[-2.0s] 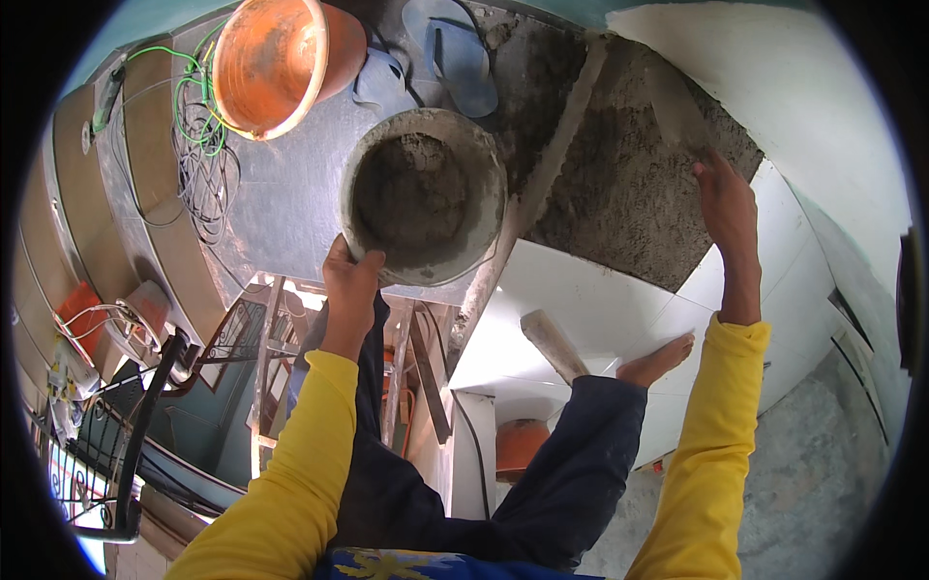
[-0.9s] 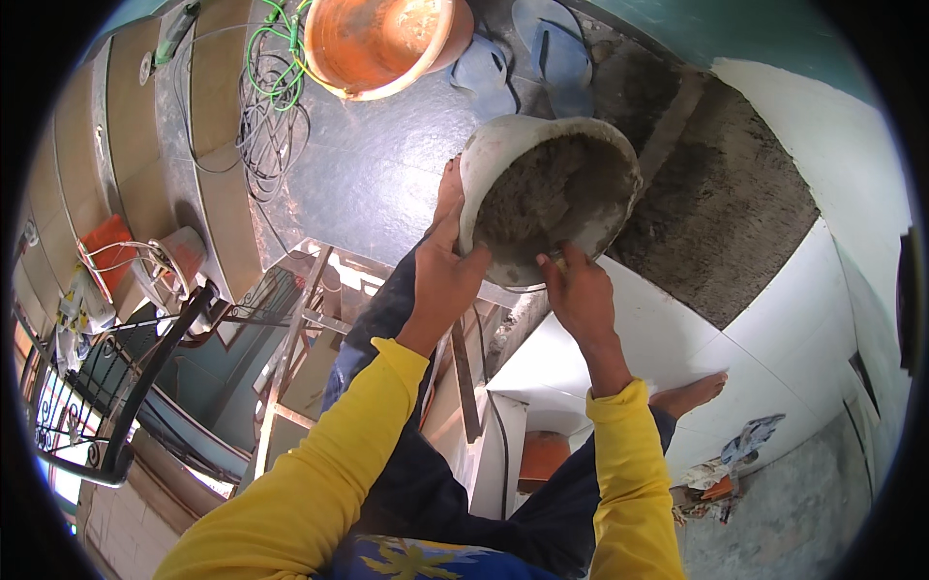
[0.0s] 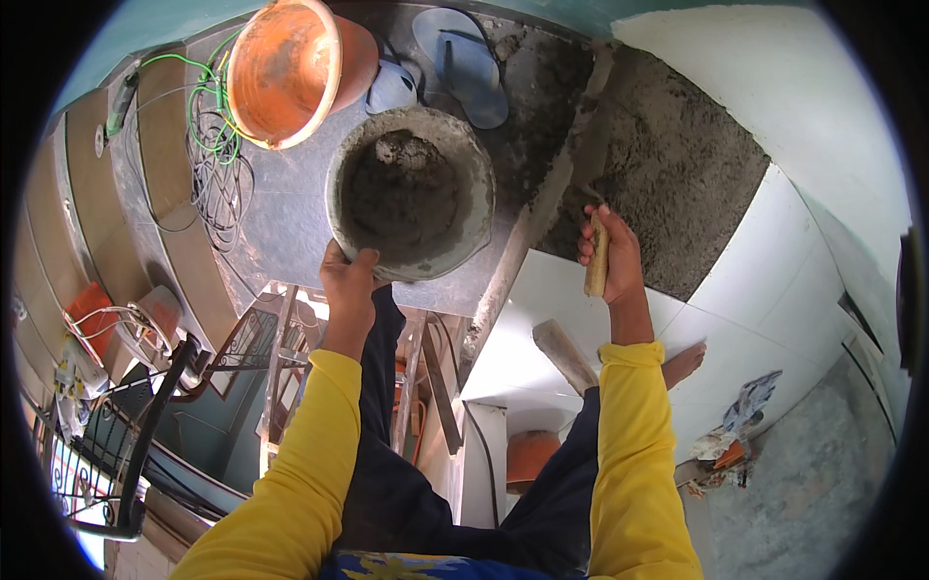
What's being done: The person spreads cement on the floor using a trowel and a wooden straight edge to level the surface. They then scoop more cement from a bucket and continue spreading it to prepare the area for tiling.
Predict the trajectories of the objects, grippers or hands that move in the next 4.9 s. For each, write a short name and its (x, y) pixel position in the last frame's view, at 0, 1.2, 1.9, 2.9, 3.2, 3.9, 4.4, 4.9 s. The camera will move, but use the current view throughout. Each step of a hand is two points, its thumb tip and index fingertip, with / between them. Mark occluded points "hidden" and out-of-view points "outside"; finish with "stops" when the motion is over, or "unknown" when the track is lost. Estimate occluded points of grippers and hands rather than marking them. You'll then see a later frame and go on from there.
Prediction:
grey cement bucket: (409, 194) (418, 195) (419, 200) (422, 202) (424, 205) (438, 203) (454, 207) (415, 196)
wooden-handled trowel: (591, 199) (603, 179) (562, 223) (628, 219) (645, 223) (573, 248) (465, 218) (485, 248)
left hand: (374, 250)/(367, 230) (381, 254)/(374, 233) (384, 258)/(379, 238) (384, 257)/(380, 238) (386, 259)/(378, 240) (396, 260)/(393, 242) (401, 259)/(400, 238) (377, 252)/(371, 232)
right hand: (603, 208)/(587, 212) (620, 176)/(592, 188) (580, 215)/(560, 232) (617, 261)/(638, 257) (641, 266)/(654, 258) (588, 295)/(605, 287) (459, 251)/(476, 247) (493, 300)/(501, 290)

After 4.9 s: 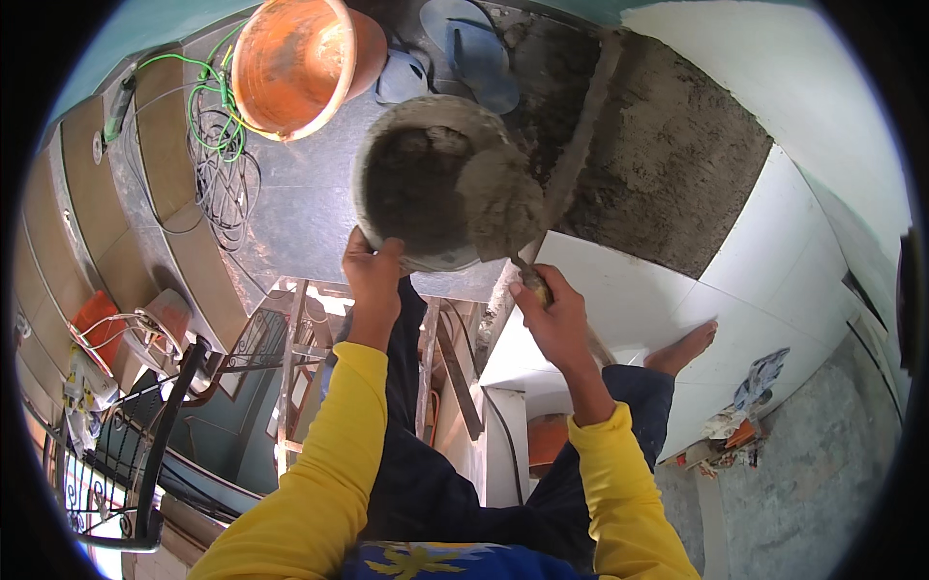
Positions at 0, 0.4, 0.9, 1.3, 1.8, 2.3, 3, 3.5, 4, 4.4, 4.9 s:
grey cement bucket: (434, 183) (408, 174) (425, 180) (423, 183) (443, 184) (472, 195) (372, 188) (372, 195) (379, 187) (377, 184) (389, 183)
wooden-handled trowel: (508, 232) (599, 233) (643, 194) (638, 225) (664, 234) (514, 209) (633, 91) (619, 204) (621, 203) (631, 213) (639, 223)
left hand: (398, 240)/(391, 220) (379, 239)/(368, 218) (394, 240)/(387, 222) (392, 238)/(384, 221) (404, 241)/(399, 222) (428, 250)/(412, 211) (362, 244)/(354, 234) (367, 243)/(358, 237) (371, 237)/(362, 228) (373, 239)/(364, 230) (379, 238)/(369, 227)
right hand: (518, 283)/(525, 273) (619, 233)/(601, 246) (672, 193)/(647, 208) (660, 259)/(665, 256) (667, 273)/(678, 262) (526, 238)/(538, 226) (644, 144)/(633, 123) (643, 227)/(631, 202) (648, 214)/(630, 197) (670, 240)/(639, 212) (693, 258)/(664, 221)

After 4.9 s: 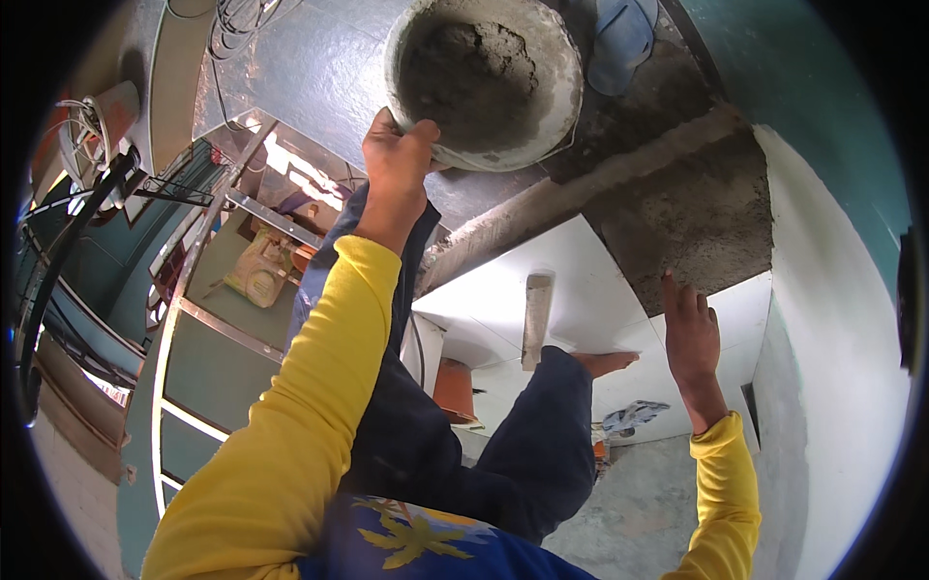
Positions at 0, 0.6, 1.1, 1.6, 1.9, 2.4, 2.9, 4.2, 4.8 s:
grey cement bucket: (483, 80) (491, 84) (500, 90) (496, 89) (499, 91) (513, 101) (533, 115) (521, 112) (525, 112)
wooden-handled trowel: (653, 258) (637, 242) (648, 271) (679, 246) (680, 256) (538, 251) (645, 266) (617, 252) (599, 223)
left hand: (435, 125)/(427, 107) (441, 130)/(433, 111) (442, 133)/(436, 111) (438, 135)/(431, 109) (441, 131)/(434, 109) (450, 134)/(443, 107) (469, 142)/(465, 114) stops
right hand: (676, 311)/(675, 272) (660, 288)/(657, 255) (663, 325)/(669, 290) (695, 307)/(699, 270) (677, 325)/(689, 295) (544, 289)/(545, 286) (630, 289)/(630, 290) (604, 290)/(612, 289) (594, 261)/(598, 262)

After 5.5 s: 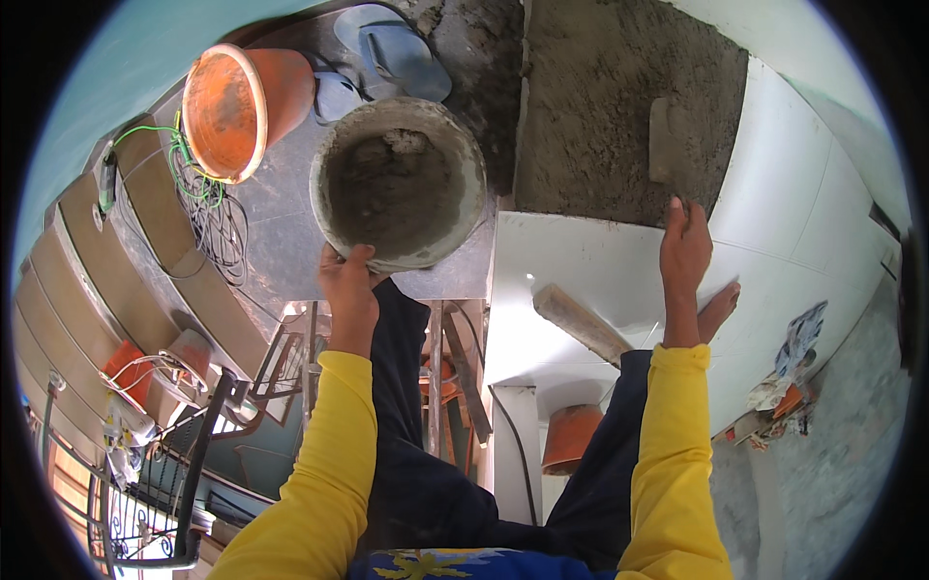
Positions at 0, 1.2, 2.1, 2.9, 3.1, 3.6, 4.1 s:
wooden-handled trowel: (672, 159) (592, 145) (621, 87) (599, 63) (677, 89) (524, 152) (614, 37)
right hand: (674, 203)/(683, 204) (609, 188)/(620, 187) (641, 125)/(649, 131) (618, 89)/(625, 99) (681, 124)/(683, 133) (531, 210)/(547, 198) (641, 63)/(660, 80)

